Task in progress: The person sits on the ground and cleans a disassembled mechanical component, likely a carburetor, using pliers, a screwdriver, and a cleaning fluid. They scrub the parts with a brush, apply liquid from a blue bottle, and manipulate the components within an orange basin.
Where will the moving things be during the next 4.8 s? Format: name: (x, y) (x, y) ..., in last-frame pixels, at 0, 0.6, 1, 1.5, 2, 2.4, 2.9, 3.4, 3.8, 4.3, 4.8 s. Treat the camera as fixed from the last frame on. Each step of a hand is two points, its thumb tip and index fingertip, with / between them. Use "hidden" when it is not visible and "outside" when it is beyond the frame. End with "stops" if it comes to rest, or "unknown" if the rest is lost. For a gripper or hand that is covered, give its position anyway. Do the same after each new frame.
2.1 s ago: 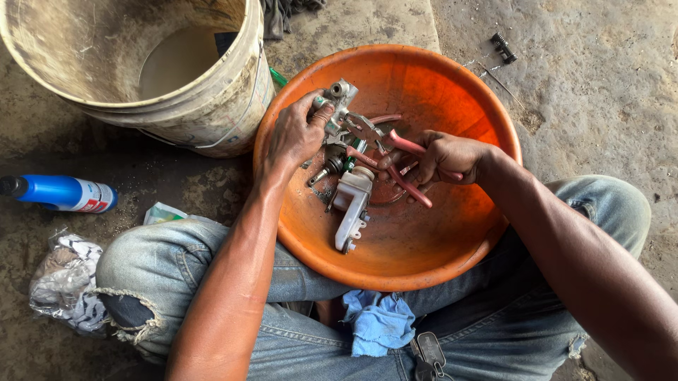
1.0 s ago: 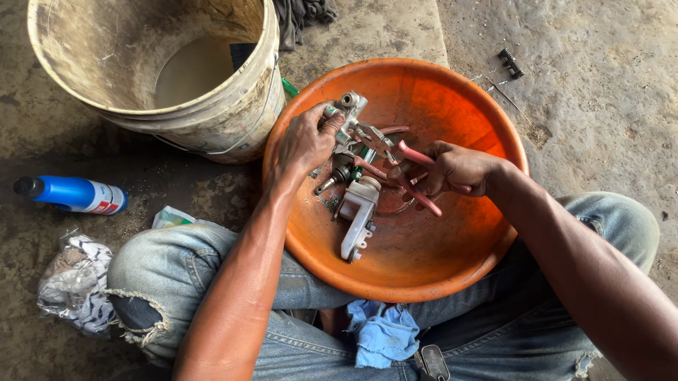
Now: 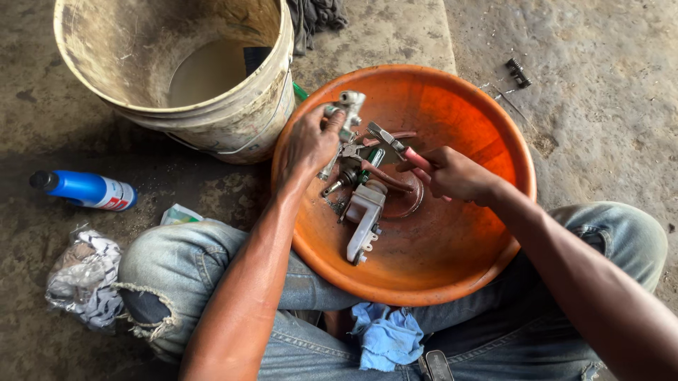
silver metal cylinder body: (342, 121) (353, 119) (352, 120) (342, 138) (345, 124) (346, 123) (342, 139) (344, 139) (361, 149) (362, 151) (355, 164)
red-handled combination pliers: (408, 155) (410, 163) (410, 163) (401, 130) (410, 158) (410, 162) (402, 132) (408, 181) (413, 192) stops
left hand: (339, 115)/(338, 124) (349, 120)/(347, 110) (350, 120)/(343, 107) (342, 116)/(344, 127) (344, 117)/(344, 106) (346, 119)/(348, 108) (341, 120)/(343, 124) (336, 114)/(344, 124) (362, 123)/(357, 131) (361, 122)/(360, 136) (359, 127)/(365, 138)
right hand: (418, 172)/(409, 173) (443, 195)/(402, 179) (439, 194)/(406, 186) (407, 145)/(410, 121) (435, 193)/(405, 177) (435, 195)/(399, 173) (403, 152)/(401, 127) (410, 176)/(417, 164) (382, 135)/(385, 139) (386, 147)/(380, 136) (384, 170)/(379, 156)

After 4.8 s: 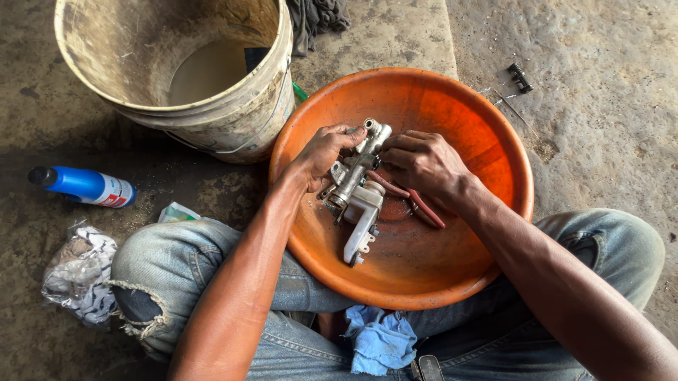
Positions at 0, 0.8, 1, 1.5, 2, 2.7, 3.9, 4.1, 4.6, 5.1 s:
silver metal cylinder body: (359, 164) (360, 162) (362, 164) (364, 173) (361, 168) (341, 166) (350, 157) stops
small green screwdriver: (300, 92) (300, 92) (300, 92) (300, 92) (300, 92) (302, 97) (397, 158) (399, 144) stops
left hand: (364, 127)/(370, 138) (361, 127)/(362, 133) (364, 128)/(368, 137) (367, 134)/(372, 151) (361, 129)/(372, 145) (341, 135)/(331, 146) (352, 126)/(352, 137) stops
right hand: (388, 172)/(384, 157) (383, 147)/(385, 140) (386, 149)/(389, 146) (386, 158)/(382, 138) (390, 151)/(380, 140) (320, 83)/(323, 84) (418, 163)/(415, 156) (415, 147)/(414, 150) (416, 142)/(421, 162) (416, 137)/(422, 161)

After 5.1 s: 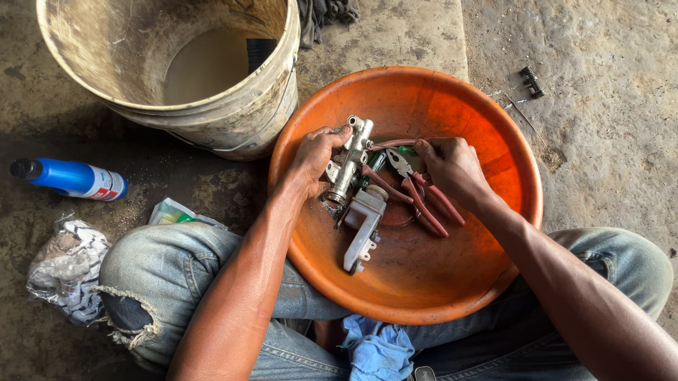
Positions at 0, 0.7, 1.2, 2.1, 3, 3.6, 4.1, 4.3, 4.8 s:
silver metal cylinder body: (349, 161) (351, 164) (351, 166) (351, 166) (355, 168) (355, 168) (357, 165) (362, 166) (363, 164)
left hand: (349, 127)/(351, 139) (354, 134)/(355, 143) (356, 135)/(350, 149) (353, 132)/(360, 143) (355, 133)/(363, 149) (358, 132)/(363, 149) (355, 131)/(368, 143) stops
right hand: (418, 142)/(423, 168) (408, 160)/(405, 152) (404, 156)/(407, 156) (403, 154)/(400, 149) (402, 155)/(392, 142) (404, 157)/(400, 149) (407, 140)/(402, 130) (390, 157)/(398, 146) (395, 152)/(394, 139)

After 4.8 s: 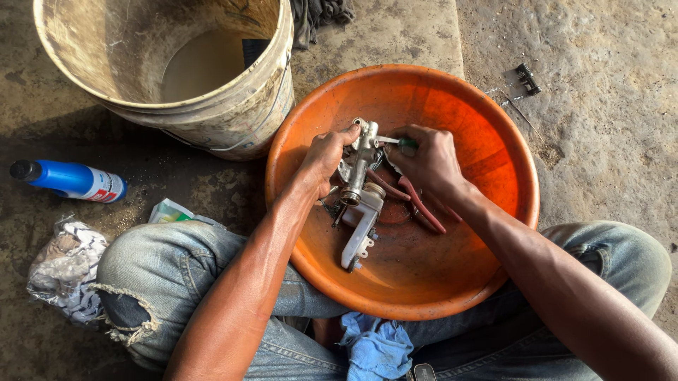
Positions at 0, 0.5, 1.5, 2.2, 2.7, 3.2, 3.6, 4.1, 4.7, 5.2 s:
silver metal cylinder body: (360, 162) (357, 156) (367, 160) (353, 137) (388, 137) (528, 43) (513, 72) (493, 92) (488, 78) (483, 92)
small green screwdriver: (403, 142) (406, 128) (404, 140) (417, 161) (419, 171) (421, 184) stops
orange plastic basin: (402, 192) (402, 192) (402, 192) (402, 192) (402, 192) (396, 199) (398, 194) (378, 214) (371, 238) (373, 233)
left hand: (355, 128)/(366, 143) (361, 130)/(363, 141) (379, 154)/(361, 138) (344, 112)/(355, 124) (383, 118)/(385, 121) (351, 122)/(343, 83) (318, 127)/(341, 103) (336, 114)/(369, 97) (331, 143)/(347, 122) (332, 135)/(366, 112)
right hand: (391, 149)/(391, 136) (395, 146)/(390, 141) (390, 157)/(393, 155) (407, 164)/(409, 149) (381, 165)/(403, 79) (507, 65)/outside (501, 93)/(535, 49) (479, 110)/(509, 50) (477, 90)/(501, 50) (494, 78)/(469, 82)

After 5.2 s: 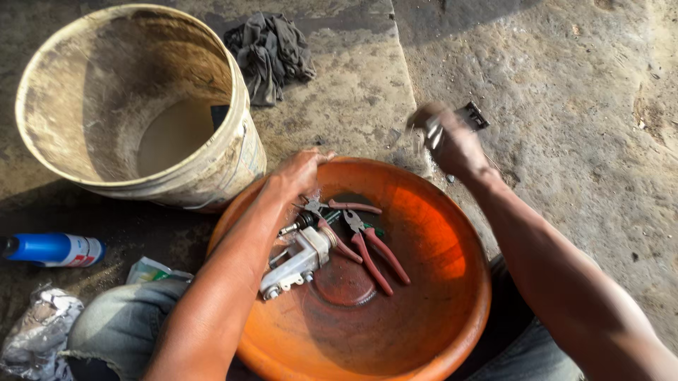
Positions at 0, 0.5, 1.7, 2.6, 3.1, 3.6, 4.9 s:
silver metal cylinder body: (432, 131) (429, 138) (440, 130) (470, 98) (383, 169) (321, 204) (342, 225)
orange plastic basin: (349, 273) (349, 271) (361, 272) (352, 269) (363, 254) stops
left hand: (300, 180)/(331, 154) (310, 175)/(328, 157) (311, 167)/(332, 153) (307, 166)/(329, 143) (316, 172)/(325, 136) (327, 176)/(335, 190) (340, 205)/(326, 177)
right hand: (439, 118)/(418, 122) (419, 135)/(420, 111) (444, 137)/(437, 104) (453, 109)/(489, 59) (389, 171)/(381, 134) (341, 191)/(340, 160) (374, 203)/(380, 185)

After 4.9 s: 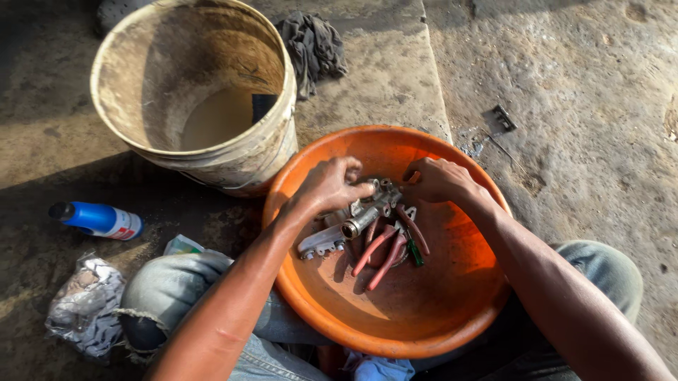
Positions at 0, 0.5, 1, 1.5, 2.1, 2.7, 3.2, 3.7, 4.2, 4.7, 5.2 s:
silver metal cylinder body: (371, 210) (348, 170) stops
dark blue plastic cup: (264, 107) (269, 107) (274, 108) (269, 94) (262, 72) (373, 149) (390, 160) (393, 166) (390, 166) (403, 167) (406, 161)
left hand: (370, 191)/(357, 166) (309, 52)/(309, 50) (261, 123)/(252, 126) (250, 136)/(242, 135) (264, 72)/(255, 70) (384, 151)/(364, 144) (359, 178)/(364, 168) (362, 171)/(364, 194) (367, 187)/(369, 192) (354, 212)/(358, 200) (338, 201)/(352, 184)
right hand: (401, 193)/(407, 178) (386, 194)/(391, 183) (385, 195)/(385, 168) (384, 191)/(385, 170) (382, 191)/(384, 174) (378, 196)/(368, 144) (399, 190)/(392, 149) (395, 192)/(389, 149) (398, 187)/(390, 147) (410, 191)/(404, 152) (414, 189)/(408, 151)

